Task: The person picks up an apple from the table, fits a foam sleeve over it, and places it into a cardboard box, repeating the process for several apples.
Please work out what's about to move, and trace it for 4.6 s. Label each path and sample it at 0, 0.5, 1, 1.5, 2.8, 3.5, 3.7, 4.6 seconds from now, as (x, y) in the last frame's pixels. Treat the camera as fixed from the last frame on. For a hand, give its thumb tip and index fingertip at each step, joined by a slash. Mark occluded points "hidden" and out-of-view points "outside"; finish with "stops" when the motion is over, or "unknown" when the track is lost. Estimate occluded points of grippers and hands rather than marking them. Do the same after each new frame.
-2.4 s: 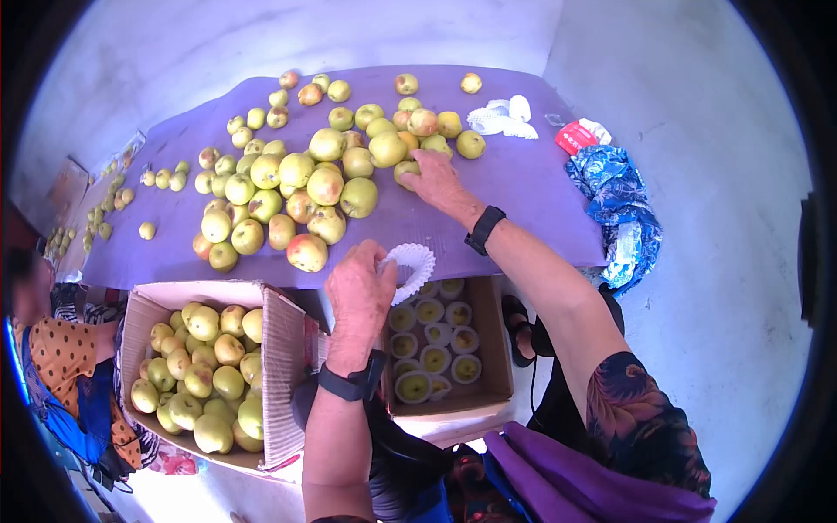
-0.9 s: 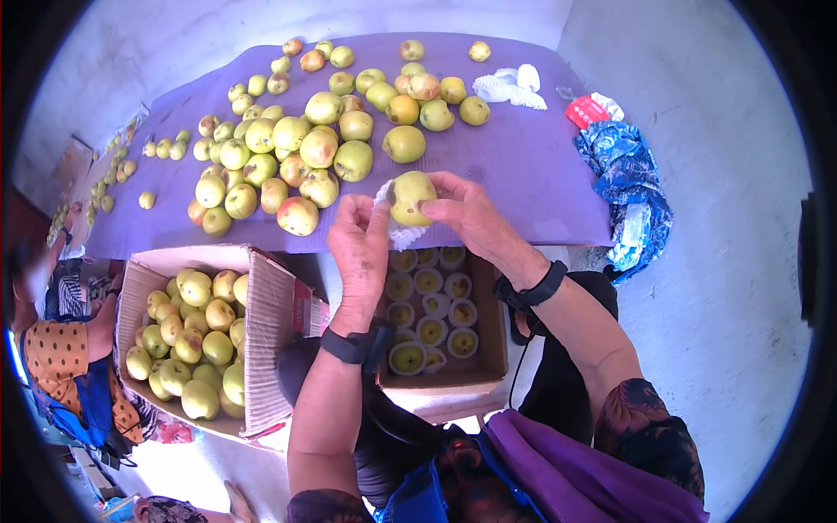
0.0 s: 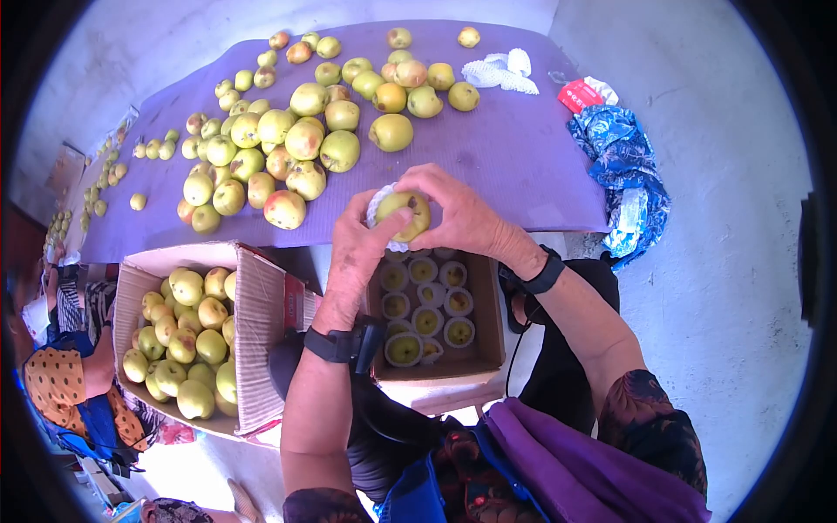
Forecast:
yellow-green apple with dark blemish: (402, 216) (393, 202) (389, 201) (405, 201) (394, 202) (388, 203) (399, 209) (387, 215)
white foam net sleeve: (390, 217) (390, 203) (389, 201) (405, 203) (394, 202) (388, 204) (399, 209) (394, 220)
left hand: (408, 215)/(385, 196) (388, 199)/(375, 179) (385, 198)/(366, 182) (368, 199)/(370, 196) (384, 195)/(371, 180) (370, 190)/(370, 176) (381, 196)/(388, 188) (364, 200)/(370, 192)
right hand: (413, 240)/(401, 188) (424, 186)/(410, 178) (409, 212)/(409, 176) (414, 216)/(415, 170) (422, 203)/(418, 175) (429, 222)/(430, 163) (417, 262)/(412, 159) (376, 256)/(381, 186)

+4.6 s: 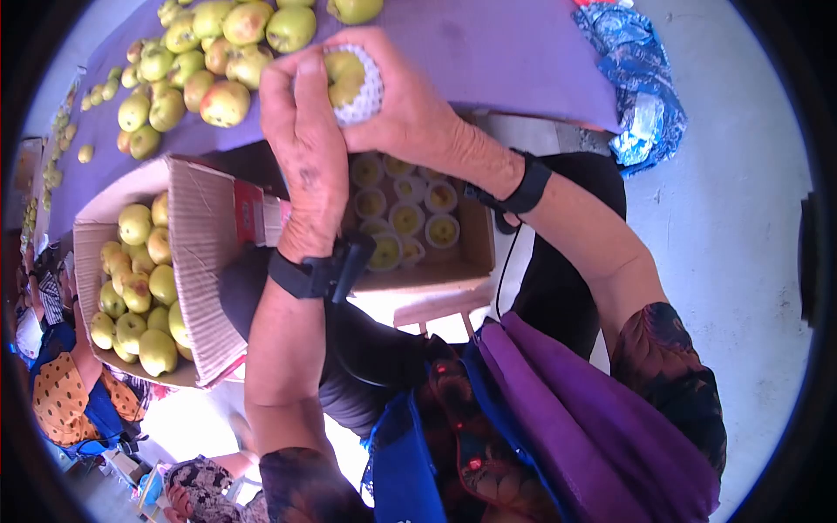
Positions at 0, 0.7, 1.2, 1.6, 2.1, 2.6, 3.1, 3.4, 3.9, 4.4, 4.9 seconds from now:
yellow-green apple with dark blemish: (343, 80) (330, 81) (382, 108) (361, 110) (390, 208) (424, 247) stops
white foam net sleeve: (353, 85) (334, 83) (378, 116) (353, 114) (384, 211) (424, 249) stops
left hand: (308, 60)/(320, 53) (247, 56)/(315, 41) (365, 106)/(352, 59) (244, 51)/(285, 61) (178, 76)/(220, 63) (194, 59)/(240, 53) (200, 56)/(245, 49) (199, 63)/(247, 52) (223, 57)/(262, 50) (266, 37)/(286, 57) (282, 51)/(295, 73)
right hand: (330, 136)/(333, 43) (338, 128)/(344, 15) (376, 115)/(355, 82) (375, 89)/(336, 82) (394, 205)/(371, 197) (419, 252)/(417, 235) (415, 254)/(427, 234) (419, 258)/(422, 238) (427, 256)/(418, 232) stops

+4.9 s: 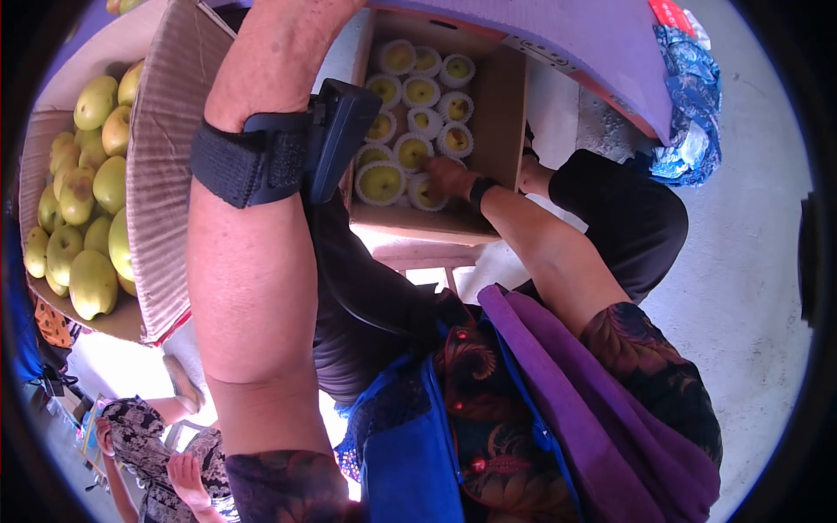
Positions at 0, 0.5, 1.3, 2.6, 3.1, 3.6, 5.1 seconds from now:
yellow-green apple with dark blemish: (428, 191) (425, 191) hidden (422, 191) (422, 192) (422, 193) (457, 200)
white foam net sleeve: (426, 192) (425, 192) hidden (421, 192) (422, 193) (422, 194) (457, 201)

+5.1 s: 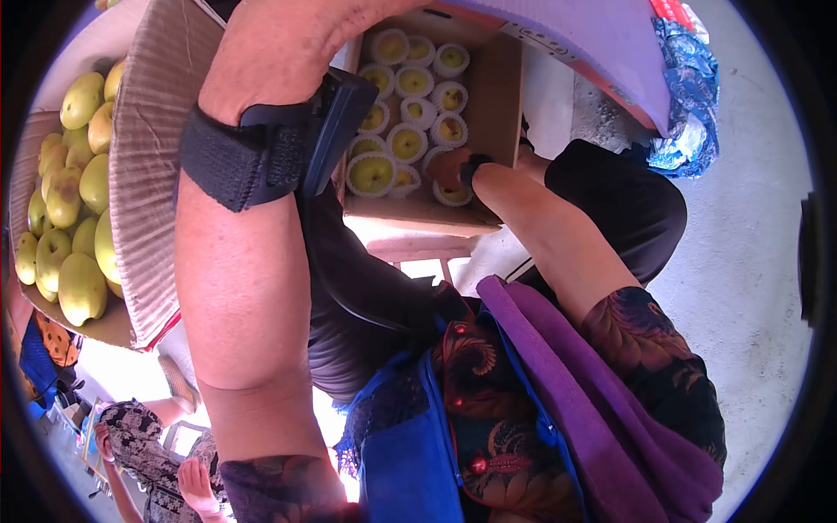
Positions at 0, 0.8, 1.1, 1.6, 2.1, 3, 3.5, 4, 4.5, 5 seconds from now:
right hand: (448, 182)/(443, 177) (442, 176)/(441, 176) (435, 172)/(433, 171) (423, 157)/(389, 121) unknown

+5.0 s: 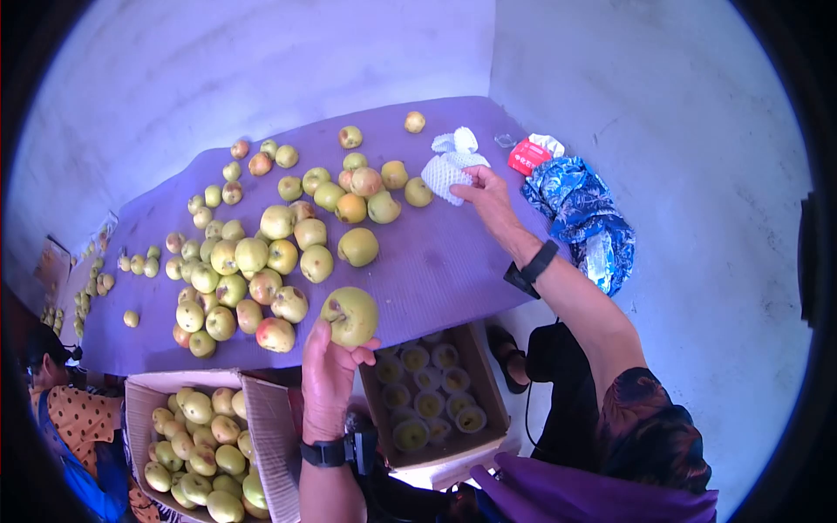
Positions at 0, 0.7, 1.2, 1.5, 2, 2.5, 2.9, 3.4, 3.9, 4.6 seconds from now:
large green apple: (349, 316) (388, 321) (367, 312) (380, 320) (394, 327) (402, 339) (392, 332) (371, 317) (381, 325) (380, 337)
white foam net sleeve: (451, 177) (393, 275) (369, 277) (379, 279) (390, 280) (391, 295) (400, 293) (386, 308) (385, 307) (375, 324)
left hand: (315, 320)/(347, 307) (375, 338)/(369, 295) (353, 327)/(354, 295) (373, 337)/(364, 298) (396, 349)/(374, 302) (404, 366)/(387, 309) (398, 357)/(376, 305) (378, 337)/(350, 296) (351, 324)/(352, 304) (342, 326)/(341, 332)
right hand: (454, 184)/(455, 175) (405, 264)/(396, 257) (399, 282)/(394, 251) (395, 290)/(386, 262) (396, 284)/(401, 274) (388, 305)/(394, 296) (403, 298)/(398, 289) (400, 337)/(378, 290) (396, 342)/(377, 299) (394, 342)/(369, 306)

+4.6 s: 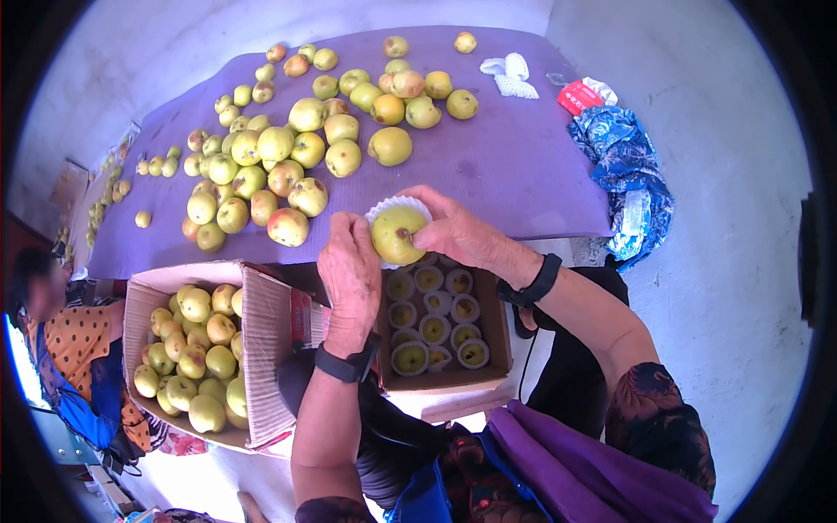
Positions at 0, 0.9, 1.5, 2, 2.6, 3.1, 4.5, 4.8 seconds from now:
large green apple: (400, 234) (396, 233) (383, 225) (379, 233) (385, 217) (392, 217) (379, 216) (385, 213)
white foam net sleeve: (398, 220) (395, 235) (383, 225) (379, 232) (385, 215) (394, 217) (379, 215) (385, 212)
left hand: (361, 219)/(359, 227) (379, 223)/(368, 217) (369, 217)/(366, 199) (365, 218)/(357, 205) (351, 209)/(354, 200) (356, 224)/(352, 214) (355, 211)/(372, 196) (368, 210)/(384, 205)
right hand: (415, 242)/(393, 202) (415, 241)/(389, 190) (410, 206)/(394, 195) (404, 209)/(389, 202) (398, 238)/(386, 187) (400, 234)/(395, 193) (378, 254)/(380, 181) (380, 243)/(393, 187)

